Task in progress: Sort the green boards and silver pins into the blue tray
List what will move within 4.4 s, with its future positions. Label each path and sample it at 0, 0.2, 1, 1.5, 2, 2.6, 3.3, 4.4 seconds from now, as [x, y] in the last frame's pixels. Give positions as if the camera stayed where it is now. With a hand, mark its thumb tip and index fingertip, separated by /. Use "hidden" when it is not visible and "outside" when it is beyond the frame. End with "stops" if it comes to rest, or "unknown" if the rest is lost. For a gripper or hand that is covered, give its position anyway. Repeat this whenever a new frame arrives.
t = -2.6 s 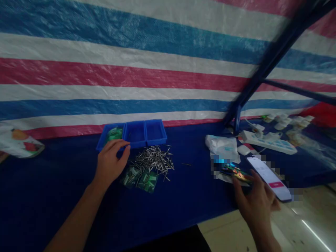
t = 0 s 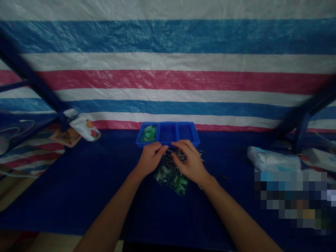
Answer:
green circuit board in clear bag: [163, 174] [163, 174] [163, 174] [164, 174] [161, 162] [169, 149] [173, 145] [176, 148]
silver pin: hidden hidden [189, 145] [188, 133] [188, 133] hidden hidden hidden
left hand: [167, 146]/[165, 156] [169, 150]/[168, 159] [163, 145]/[158, 155] [164, 177]/[160, 168] [161, 165]/[159, 164] [167, 151]/[165, 155] [164, 147]/[169, 139] [169, 156]/[174, 152]
right hand: [174, 154]/[170, 144] [171, 157]/[163, 149] [192, 135]/[196, 145] [181, 143]/[181, 147] [176, 148]/[175, 149] [174, 150]/[173, 151] [181, 146]/[175, 141] [180, 143]/[176, 153]

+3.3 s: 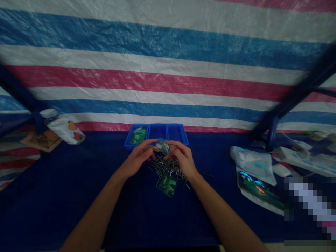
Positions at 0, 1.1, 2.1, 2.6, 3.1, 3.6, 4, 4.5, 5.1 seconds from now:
green circuit board in clear bag: [162, 147] [165, 150] [139, 134] stops
green circuit board in clear bag: [167, 185] [167, 185] [167, 185] [167, 185] [162, 155] [166, 151] [161, 145] [163, 146] [158, 139]
left hand: [153, 149]/[158, 141] [158, 157]/[163, 153] [138, 137]/[137, 137] [151, 148]/[149, 140] [154, 151]/[159, 141] [161, 161]/[168, 154] [156, 153]/[162, 148] [158, 158]/[167, 150] [153, 152]/[158, 141]
right hand: [170, 147]/[165, 143] [169, 145]/[165, 154] [161, 167]/[165, 171] [166, 193]/[163, 182] [166, 151]/[171, 154] [168, 145]/[173, 152] [165, 149]/[166, 152] [167, 149]/[167, 153] [168, 148]/[167, 152]

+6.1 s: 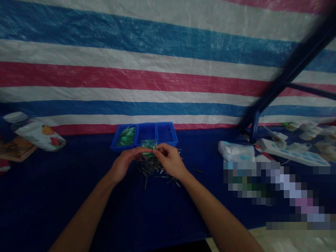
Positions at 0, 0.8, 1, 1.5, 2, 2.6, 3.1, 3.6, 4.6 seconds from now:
green circuit board in clear bag: [149, 147] [149, 147] [150, 147] [149, 147] [149, 146] [122, 136] stops
left hand: [137, 148]/[150, 150] [143, 157]/[149, 149] [143, 157]/[149, 150] [142, 157]/[149, 150] [137, 146]/[145, 142] [121, 138]/[117, 131] [131, 143]/[132, 140] [142, 151]/[144, 148] [148, 152]/[149, 157]
right hand: [153, 151]/[152, 152] [153, 150]/[155, 153] [153, 151]/[155, 153] [153, 150]/[155, 153] [154, 149]/[153, 149] [159, 151]/[154, 148] [153, 162]/[153, 163] [153, 160]/[153, 162] [153, 151]/[152, 147]

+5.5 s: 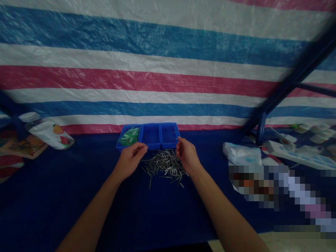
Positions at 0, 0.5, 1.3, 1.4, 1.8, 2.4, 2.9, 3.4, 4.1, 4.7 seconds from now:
silver pin: hidden hidden hidden hidden [154, 153] [156, 149] [158, 140] [152, 140] hidden hidden
left hand: [148, 147]/[148, 149] [149, 150]/[150, 151] [138, 159]/[141, 161] [139, 158]/[140, 161] [153, 153]/[153, 154] [149, 150]/[149, 147] [139, 143]/[140, 145] [142, 162]/[145, 158] [149, 159]/[148, 159] [147, 157]/[143, 156]
right hand: [178, 137]/[178, 143] [176, 135]/[174, 141] [172, 138]/[171, 145] [171, 139]/[170, 144] [156, 154]/[157, 158] [159, 149]/[159, 149] [163, 143]/[161, 147] [164, 146]/[163, 148] [152, 160]/[148, 159] [149, 155]/[147, 155]

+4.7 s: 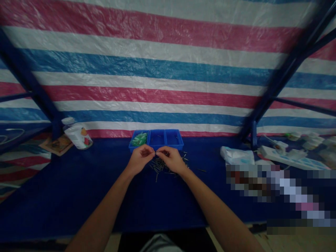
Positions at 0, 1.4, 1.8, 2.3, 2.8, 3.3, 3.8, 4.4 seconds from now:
silver pin: hidden hidden hidden hidden [162, 148] [175, 145] hidden hidden
left hand: [155, 154]/[152, 154] [154, 158]/[156, 157] [155, 158]/[157, 157] [154, 159]/[157, 157] [155, 159]/[157, 158] [155, 159]/[157, 157] [155, 159]/[157, 158] [156, 160]/[157, 161]
right hand: [157, 152]/[155, 153] [163, 158]/[163, 157] [163, 158]/[163, 157] [161, 154]/[161, 156] [165, 144]/[164, 141] [178, 139]/[180, 145] [171, 143]/[171, 145] [163, 158]/[162, 159]

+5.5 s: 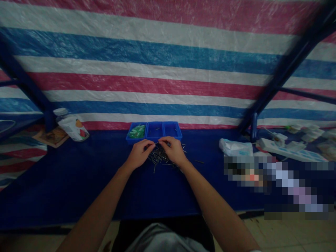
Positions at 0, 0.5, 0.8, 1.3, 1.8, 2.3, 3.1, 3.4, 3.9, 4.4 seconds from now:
silver pin: [157, 143] [171, 135] [172, 131] hidden hidden hidden hidden hidden hidden hidden
silver pin: hidden hidden hidden hidden hidden hidden hidden [155, 146] [166, 135] hidden
left hand: [154, 145]/[155, 145] [153, 144]/[155, 146] [154, 145]/[155, 147] [154, 150]/[155, 149] [153, 152]/[154, 152] [153, 153]/[154, 154] [154, 146]/[154, 150] stops
right hand: [160, 141]/[157, 141] [175, 131]/[175, 137] [178, 130]/[177, 135] [165, 140]/[163, 142] [158, 151]/[157, 151] [157, 154]/[157, 153] [157, 149]/[153, 146] [157, 148]/[152, 145] [168, 133]/[167, 139] [162, 139]/[161, 140]

